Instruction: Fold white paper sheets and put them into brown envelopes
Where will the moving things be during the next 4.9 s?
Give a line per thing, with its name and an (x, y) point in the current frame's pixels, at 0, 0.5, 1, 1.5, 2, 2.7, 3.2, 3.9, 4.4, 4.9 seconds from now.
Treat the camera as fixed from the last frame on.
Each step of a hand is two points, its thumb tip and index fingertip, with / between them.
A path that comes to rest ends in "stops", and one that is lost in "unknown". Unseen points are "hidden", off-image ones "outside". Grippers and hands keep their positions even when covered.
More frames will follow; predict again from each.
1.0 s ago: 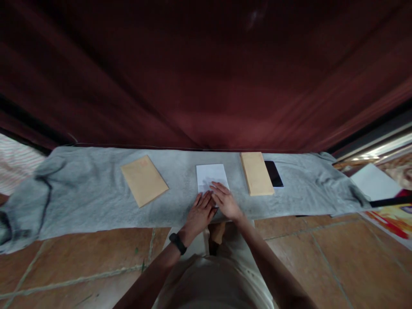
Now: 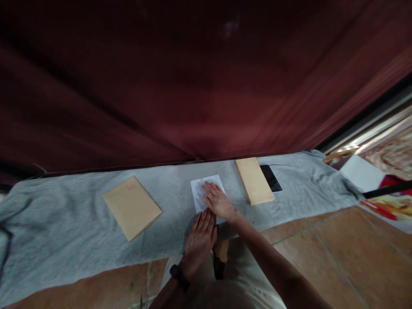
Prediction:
left hand: (215, 229)/(218, 213) (220, 218)/(221, 204) (201, 230)/(199, 214) (204, 231)/(213, 219) (203, 225)/(208, 221) (196, 215)/(198, 215) (195, 207)/(197, 208) (194, 201)/(195, 202) (194, 199)/(194, 199) (194, 196)/(193, 196)
right hand: (205, 200)/(202, 188) (223, 217)/(218, 204) (223, 216)/(220, 204) (223, 217)/(221, 205) (225, 225)/(220, 213) (230, 210)/(227, 211) (228, 201)/(225, 197) (226, 195)/(225, 191) (225, 193)/(225, 187) (224, 191)/(225, 186)

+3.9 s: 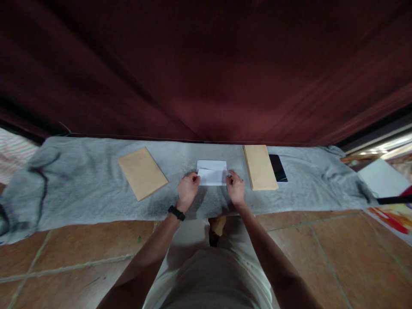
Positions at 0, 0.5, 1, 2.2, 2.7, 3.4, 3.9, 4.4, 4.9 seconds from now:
left hand: (197, 177)/(198, 178) (198, 175)/(198, 175) (198, 172)/(197, 173) (197, 168)/(197, 169) (198, 168)/(197, 169) (199, 169)/(197, 169) (198, 169)/(196, 158) (211, 183)/(215, 172) (215, 184)/(214, 171)
right hand: (228, 176)/(228, 172) (228, 174)/(229, 169) (227, 173)/(229, 168) (220, 177)/(218, 170) (214, 182)/(212, 173) unknown

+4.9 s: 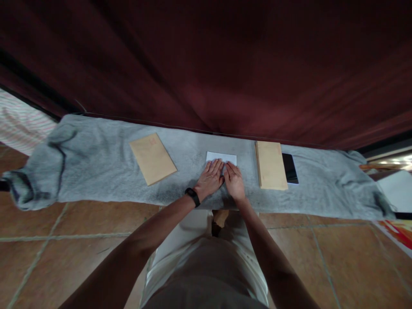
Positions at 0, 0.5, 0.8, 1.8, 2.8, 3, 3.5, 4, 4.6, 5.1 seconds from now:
left hand: (223, 178)/(223, 165) (222, 178)/(223, 165) (223, 178)/(224, 165) (215, 169)/(213, 156) (215, 169)/(216, 157) (214, 168)/(212, 156) (222, 165)/(221, 154) (224, 166)/(225, 155) (219, 160)/(219, 153) (217, 159)/(215, 154)
right hand: (226, 171)/(223, 164) (223, 167)/(223, 159) (224, 167)/(226, 158) (226, 166)/(228, 157) (229, 167)/(232, 158) (230, 168)/(234, 158) stops

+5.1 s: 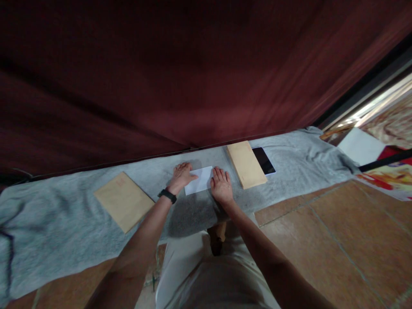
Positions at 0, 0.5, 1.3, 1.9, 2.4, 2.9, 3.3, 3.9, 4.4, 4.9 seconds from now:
white paper sheet: (200, 180) (199, 180) (206, 201) (204, 197) (203, 197) (204, 196) (202, 197) stops
left hand: (196, 177)/(192, 171) (192, 176)/(191, 176) (199, 215)/(205, 215) (198, 212)/(206, 207) (194, 211)/(202, 204) (206, 201)/(202, 189) (201, 202)/(193, 190) (196, 204)/(192, 190) (194, 210)/(189, 196) (196, 226)/(194, 211)
right hand: (212, 180)/(212, 170) (215, 179)/(214, 170) (221, 188)/(215, 181) (207, 198)/(203, 189) (206, 198)/(203, 189) (207, 200)/(203, 189) (207, 198)/(208, 185) (199, 202)/(200, 190) (205, 202)/(207, 189) (204, 203)/(207, 189)

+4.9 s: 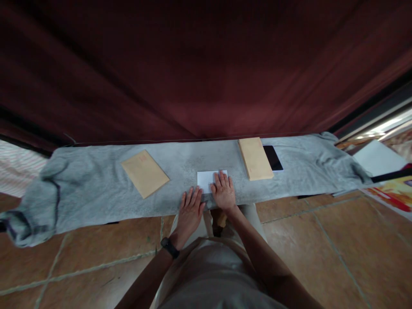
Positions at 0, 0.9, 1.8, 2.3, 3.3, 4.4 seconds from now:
left hand: (203, 203)/(202, 190) (210, 201)/(208, 186) (217, 194)/(216, 182) (209, 185)/(206, 174) (202, 176)/(203, 177) (207, 196)/(213, 189)
right hand: (212, 185)/(216, 174) (225, 190)/(230, 178) (222, 193)/(223, 181) (221, 193)/(224, 181) (223, 192)/(224, 181) (217, 191)/(216, 179)

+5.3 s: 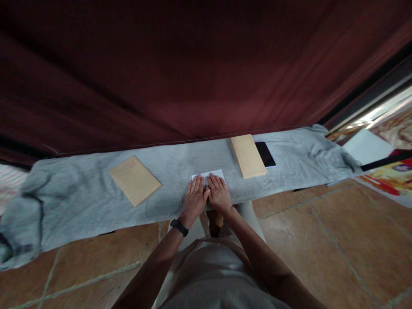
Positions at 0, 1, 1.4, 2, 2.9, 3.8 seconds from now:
left hand: (207, 192)/(204, 179) (199, 201)/(201, 190) (208, 203)/(207, 190) (210, 198)/(204, 186) (216, 202)/(214, 187) (213, 210)/(211, 194)
right hand: (208, 189)/(206, 179) (201, 199)/(199, 188) (216, 200)/(215, 187) (217, 200)/(215, 187) (217, 200)/(215, 187) (216, 202)/(212, 190)

